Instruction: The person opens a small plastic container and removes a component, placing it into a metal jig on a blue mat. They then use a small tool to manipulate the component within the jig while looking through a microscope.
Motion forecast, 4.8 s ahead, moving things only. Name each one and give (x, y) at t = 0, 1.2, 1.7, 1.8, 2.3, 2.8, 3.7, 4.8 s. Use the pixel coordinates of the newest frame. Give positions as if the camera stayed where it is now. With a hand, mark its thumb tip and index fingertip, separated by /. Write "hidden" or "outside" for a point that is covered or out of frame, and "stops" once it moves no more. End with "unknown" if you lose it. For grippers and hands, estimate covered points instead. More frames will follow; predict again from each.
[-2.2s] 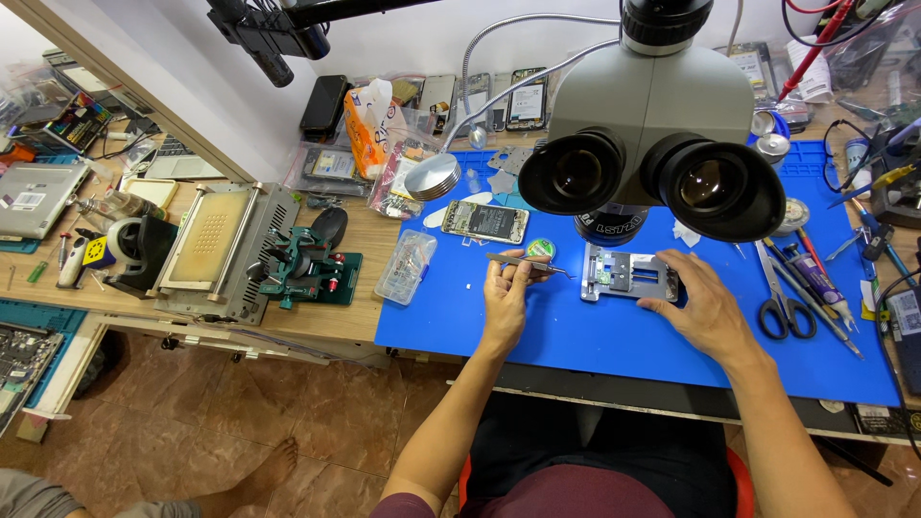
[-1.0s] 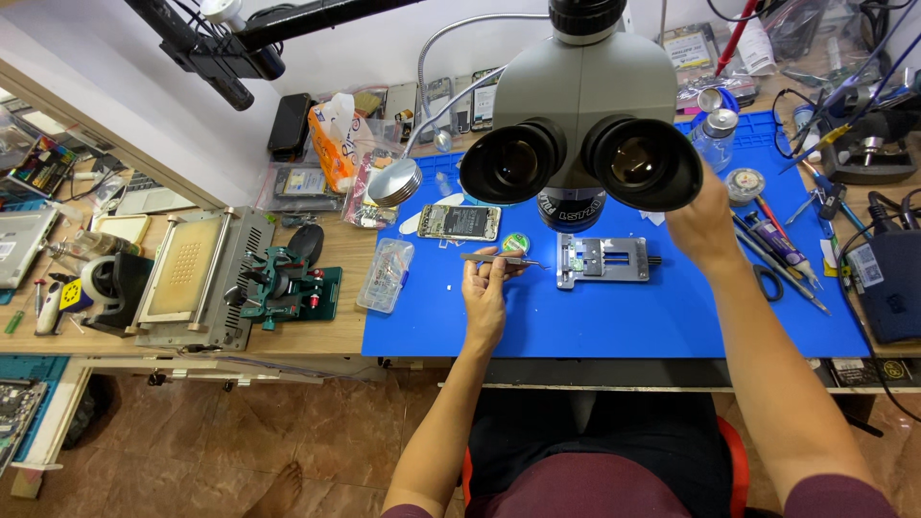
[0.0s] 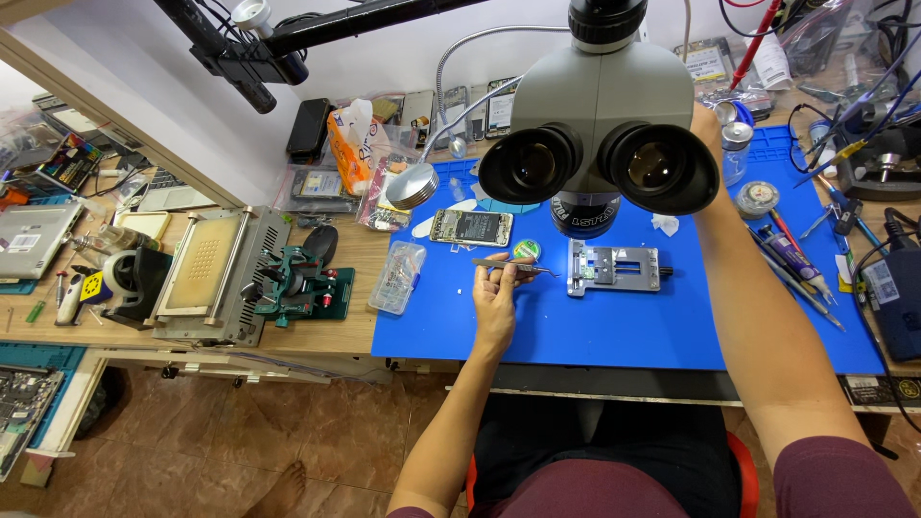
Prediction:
metal tweezers: (511, 265) (510, 265) (507, 265) (499, 266) (518, 244) (526, 233) (516, 263) (521, 291)
left hand: (513, 271)/(508, 261) (510, 272)/(508, 263) (505, 271)/(503, 263) (497, 271)/(500, 261) (580, 261)/(536, 217) (591, 249)/(547, 230) (542, 274)/(527, 283) (543, 294)/(528, 303)
right hand: (644, 120)/(645, 104) (648, 141)/(652, 91) (654, 130)/(654, 98) (658, 121)/(658, 114) (662, 120)/(682, 117) (643, 231)/(661, 189) (564, 252)/(620, 164) (574, 251)/(614, 172)

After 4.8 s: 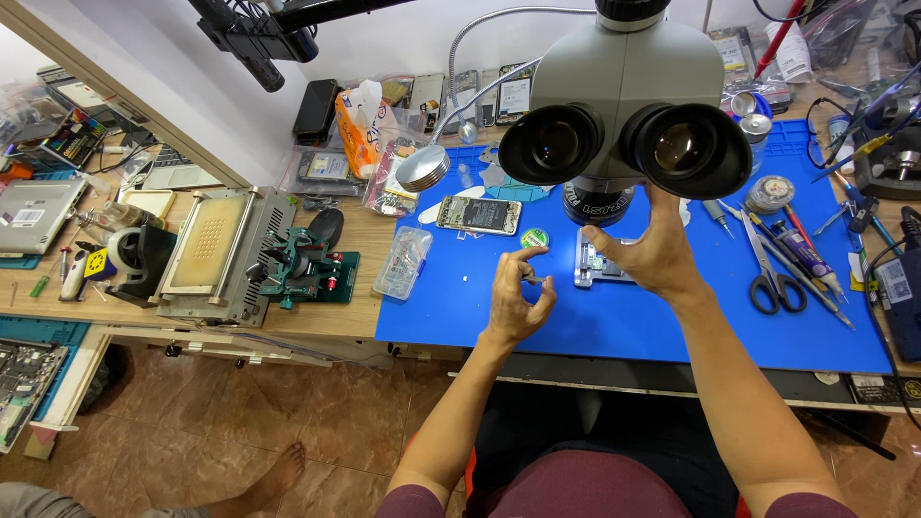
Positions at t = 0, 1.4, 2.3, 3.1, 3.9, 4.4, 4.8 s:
metal tweezers: (528, 278) (528, 279) (556, 284) (502, 267) stops
left hand: (550, 281)/(535, 290) (549, 282)/(534, 292) (573, 299)/(584, 291) (509, 270)/(518, 268) stops
right hand: (585, 238)/(629, 158) (588, 242)/(628, 158) (637, 275)/(663, 227) (581, 238)/(634, 161) (576, 238)/(631, 169) (578, 239)/(631, 164) (587, 257)/(647, 155)

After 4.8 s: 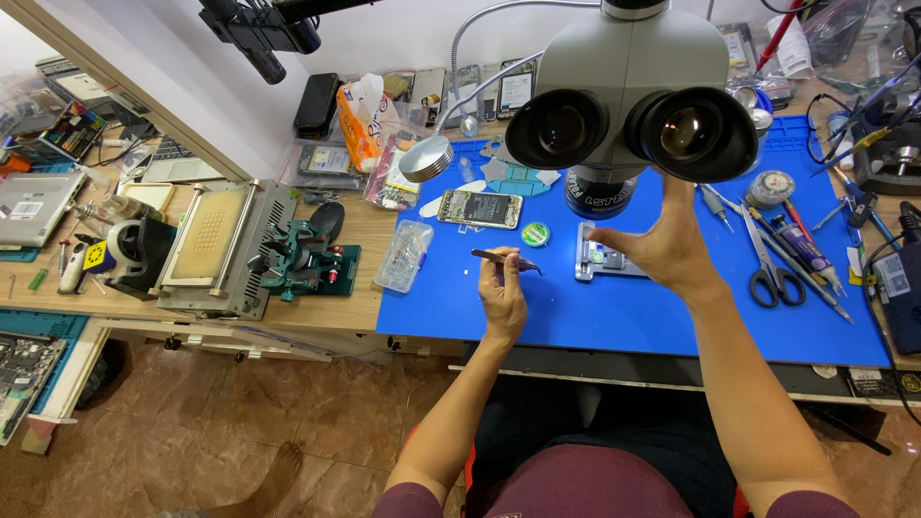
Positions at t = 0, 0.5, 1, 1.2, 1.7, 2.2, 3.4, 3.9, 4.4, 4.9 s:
metal tweezers: (505, 259) (506, 258) (506, 257) (507, 257) (507, 258) (509, 258) (509, 254) (509, 253) (528, 235) (540, 234)
hot air gun handpiece: hidden hidden hidden hidden hidden hidden outside (889, 129) (756, 176) (647, 215)
left hand: (512, 262)/(522, 260) (511, 264)/(518, 259) (513, 262)/(520, 258) (513, 263)/(520, 257) (513, 263)/(521, 258) (515, 261)/(520, 255) (521, 263)/(509, 253) (522, 259)/(520, 249) (535, 239)/(532, 236) (544, 245)/(538, 233)
right hand: (590, 247)/(650, 146) (642, 292)/(661, 230) (643, 285)/(668, 226) (642, 286)/(669, 224) (642, 285)/(669, 223) (640, 291)/(669, 221) (867, 200)/(874, 195) unknown

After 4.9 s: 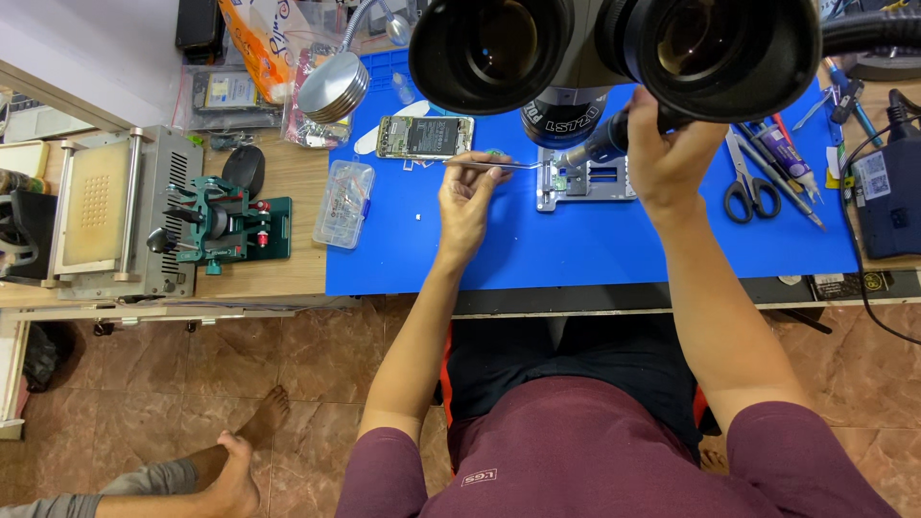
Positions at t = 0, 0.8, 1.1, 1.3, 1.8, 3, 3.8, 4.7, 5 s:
right hand: (644, 97)/(641, 100) (642, 108)/(644, 96) (647, 108)/(644, 102) (645, 102)/(640, 89) (647, 90)/(639, 96) (640, 101)/(654, 80) (657, 106)/(665, 72) (651, 110)/(638, 131) (650, 109)/(649, 108)

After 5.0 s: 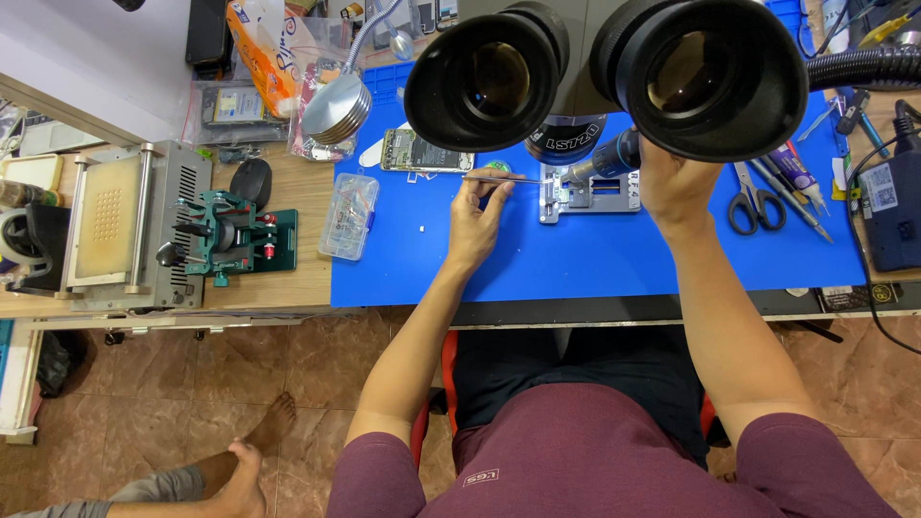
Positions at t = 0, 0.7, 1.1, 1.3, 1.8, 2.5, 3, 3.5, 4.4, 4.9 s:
right hand: (654, 123)/(652, 122) (653, 126)/(663, 88) (648, 124)/(654, 89) (652, 127)/(657, 91) (652, 129)/(654, 97) (647, 128)/(646, 101) (648, 128)/(643, 103) (648, 130)/(642, 107) (647, 127)/(637, 110) (642, 128)/(629, 113)

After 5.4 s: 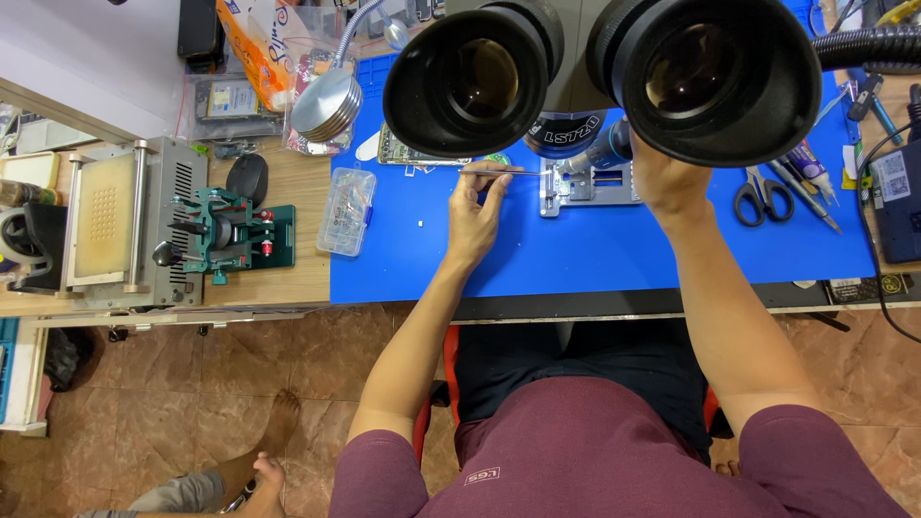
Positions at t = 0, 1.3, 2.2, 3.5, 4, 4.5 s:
metal tweezers: (501, 171) (502, 171) (497, 168) (481, 168) stops
left hand: (511, 181)/(507, 172) (514, 181)/(508, 173) (507, 178)/(501, 170) (487, 181)/(483, 173) stops
right hand: (645, 117)/(630, 107) (648, 115)/(653, 80) (649, 118)/(649, 89) unknown

